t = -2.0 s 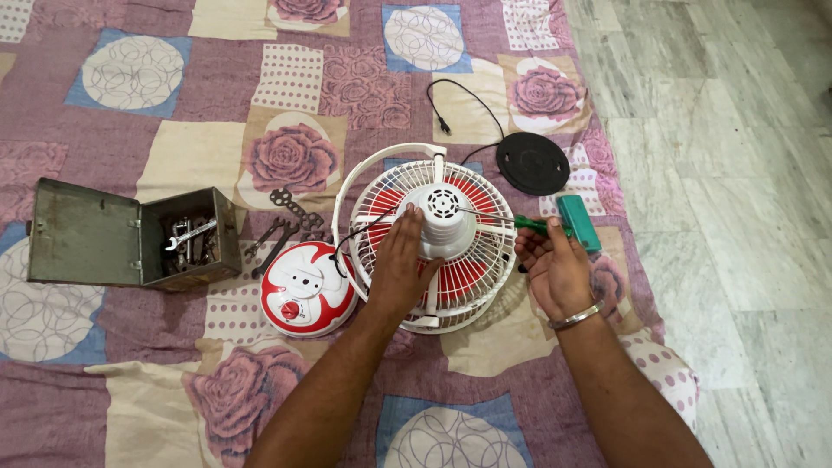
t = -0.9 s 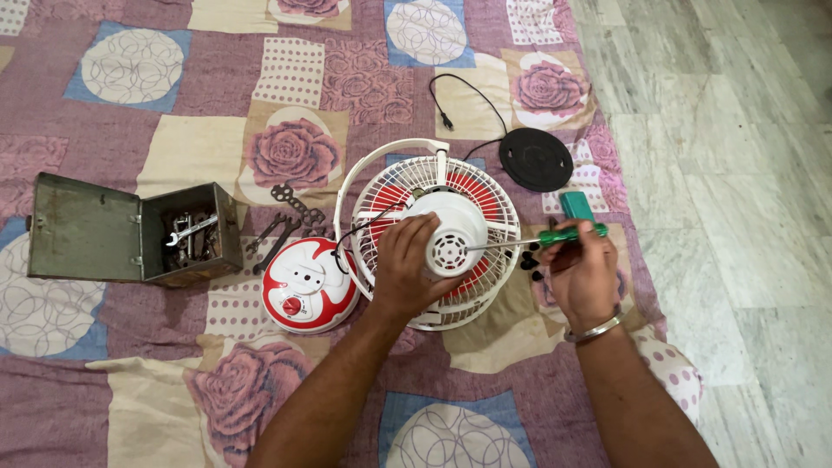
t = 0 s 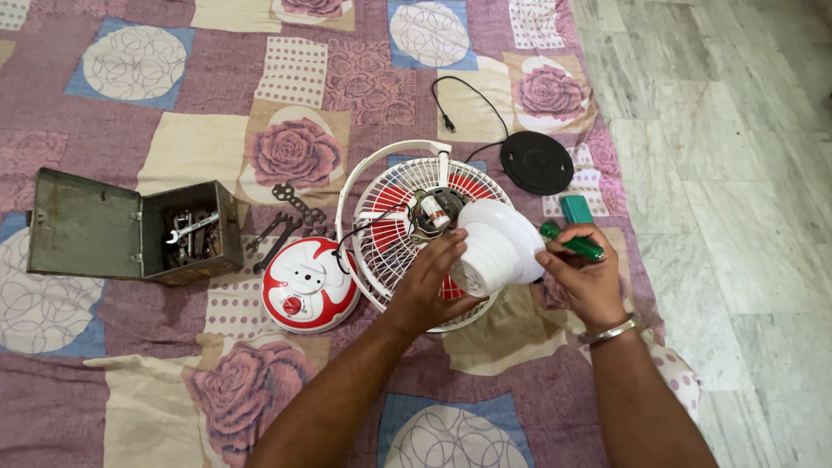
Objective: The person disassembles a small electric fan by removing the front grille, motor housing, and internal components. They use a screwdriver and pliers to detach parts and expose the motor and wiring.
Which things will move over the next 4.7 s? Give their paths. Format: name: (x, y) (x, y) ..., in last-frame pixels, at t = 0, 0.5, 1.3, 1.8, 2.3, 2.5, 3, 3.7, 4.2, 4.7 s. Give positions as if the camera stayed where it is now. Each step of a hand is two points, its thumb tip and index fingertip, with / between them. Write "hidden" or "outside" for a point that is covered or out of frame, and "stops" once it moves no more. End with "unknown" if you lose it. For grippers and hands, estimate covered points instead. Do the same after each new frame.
white plastic motor cover: (495, 248) (578, 220) (536, 193) stops
green-handled screwdriver: (562, 238) (635, 237) (601, 214) (562, 235) (542, 238) (532, 229) (520, 234) stops
left hand: (483, 302)/(463, 245) (477, 299)/(477, 272) (473, 303)/(478, 276) (465, 293)/(464, 269) (448, 260)/(437, 246) (437, 253)/(425, 237) (434, 251)/(427, 238) (430, 250)/(427, 241) (434, 249)/(423, 222) (431, 247)/(422, 223)
right hand: (543, 256)/(560, 238) (615, 229)/(638, 227) (599, 215)/(601, 213) (551, 230)/(556, 224) (574, 224)/(561, 227) (566, 229)/(555, 227) (549, 233)/(538, 232) (555, 230)/(544, 230) stops

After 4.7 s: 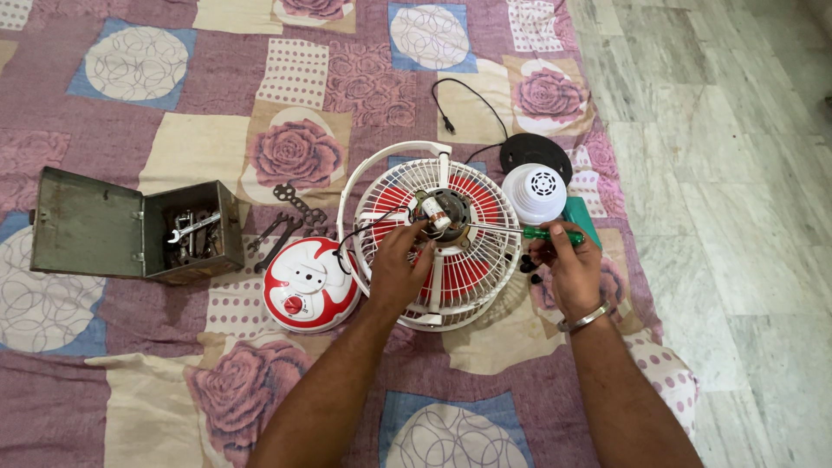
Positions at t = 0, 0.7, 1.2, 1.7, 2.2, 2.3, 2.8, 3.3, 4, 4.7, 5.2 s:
left hand: (431, 246)/(422, 222) (415, 243)/(405, 234) (413, 240)/(412, 229) (413, 240)/(408, 228) (412, 244)/(414, 227) (414, 241)/(417, 226) (417, 239)/(410, 216) (420, 245)/(410, 210) (417, 238)/(409, 213) (424, 246)/(406, 202) (419, 247)/(416, 208)

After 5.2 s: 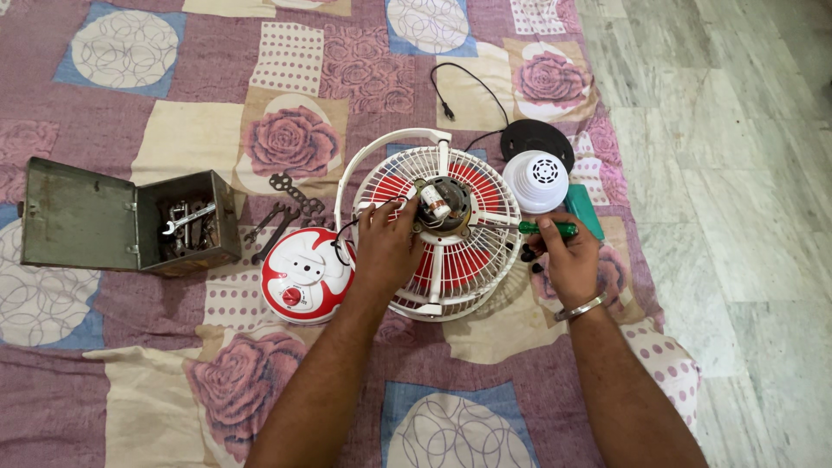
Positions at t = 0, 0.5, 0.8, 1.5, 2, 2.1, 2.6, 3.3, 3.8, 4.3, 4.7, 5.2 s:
green-handled screwdriver: (520, 226) (522, 225) (522, 226) (516, 230) (524, 226) (549, 213) (668, 200) (544, 251) (509, 276) stops
red-handled pliers: hidden hidden hidden hidden hidden hidden (571, 240) (571, 240) (571, 240) (572, 241) (570, 237) (670, 188)
left hand: (417, 238)/(414, 198) (417, 239)/(408, 205) (417, 237)/(415, 223) (416, 239)/(421, 223) (417, 238)/(420, 223) (417, 239)/(420, 224) (415, 239)/(419, 222) (417, 238)/(411, 219) stops
right hand: (545, 221)/(538, 222) (547, 221)/(541, 221) (546, 220)/(539, 221) (538, 224)/(533, 224) (547, 220)/(541, 220) (574, 209)/(568, 211) (644, 221)/(659, 199) (534, 261)/(535, 263) (553, 252)/(561, 250) (559, 251)/(570, 240) (560, 232)/(555, 262) (613, 216)/(617, 206)

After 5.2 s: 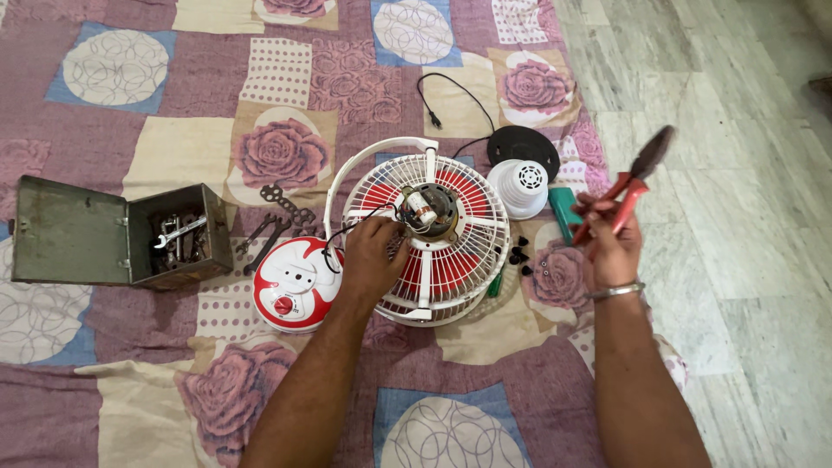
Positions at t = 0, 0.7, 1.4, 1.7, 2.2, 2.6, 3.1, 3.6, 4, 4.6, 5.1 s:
red-handled pliers: (627, 186) (586, 216) (491, 223) (470, 207) (420, 198) (367, 207) (351, 212) (363, 210) (363, 206) (346, 210) (330, 211)
right hand: (595, 217)/(598, 207) (590, 226)/(577, 227) (524, 244)/(526, 238) (508, 222)/(518, 213) (495, 207)/(499, 198) (484, 213)/(487, 192) (489, 209)/(490, 188) (479, 206)/(477, 185) (484, 194)/(497, 180) (479, 199)/(492, 187) (475, 204)/(485, 186)

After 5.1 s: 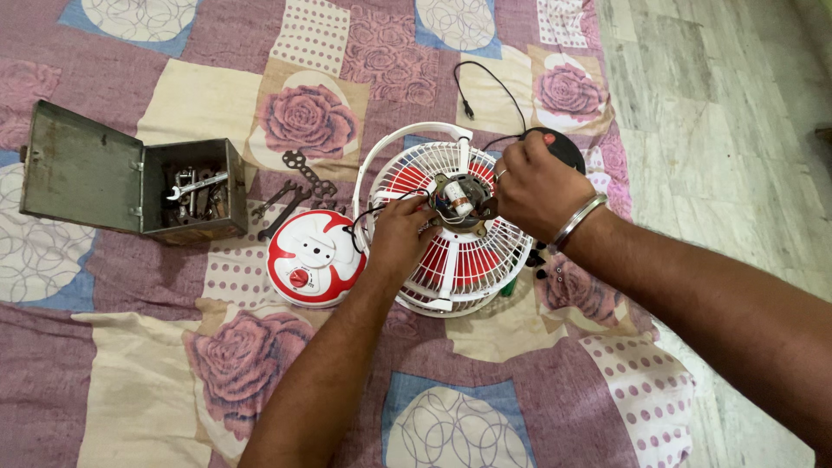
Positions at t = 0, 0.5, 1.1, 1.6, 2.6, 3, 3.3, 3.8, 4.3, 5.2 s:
right hand: (520, 199)/(533, 183) (529, 200)/(539, 188) (528, 202)/(538, 189) (524, 203)/(540, 190) (519, 208)/(535, 193) (506, 210)/(529, 190) (515, 202)/(531, 189) (527, 204)/(536, 193) (522, 200)/(532, 181) (510, 206)/(528, 188)

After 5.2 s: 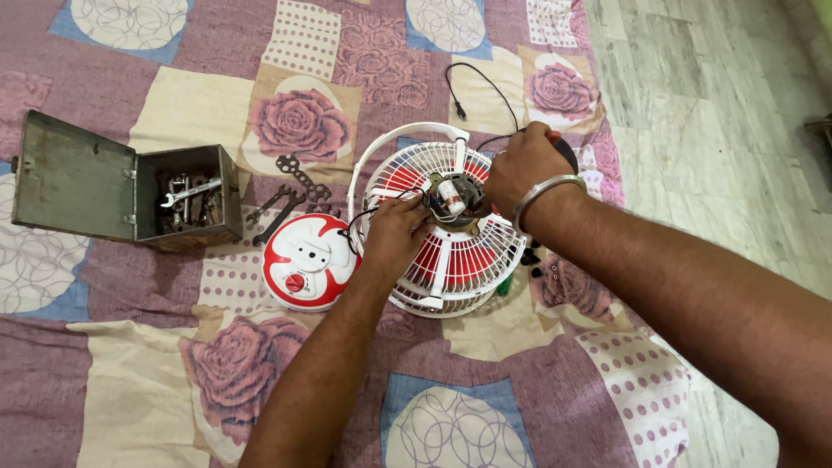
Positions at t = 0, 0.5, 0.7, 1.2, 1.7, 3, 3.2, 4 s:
right hand: (501, 203)/(519, 185) (519, 194)/(529, 179) (514, 191)/(521, 176) (507, 194)/(509, 172) (502, 205)/(524, 182) (525, 187)/(524, 169) (516, 187)/(519, 173) (523, 197)/(526, 182)

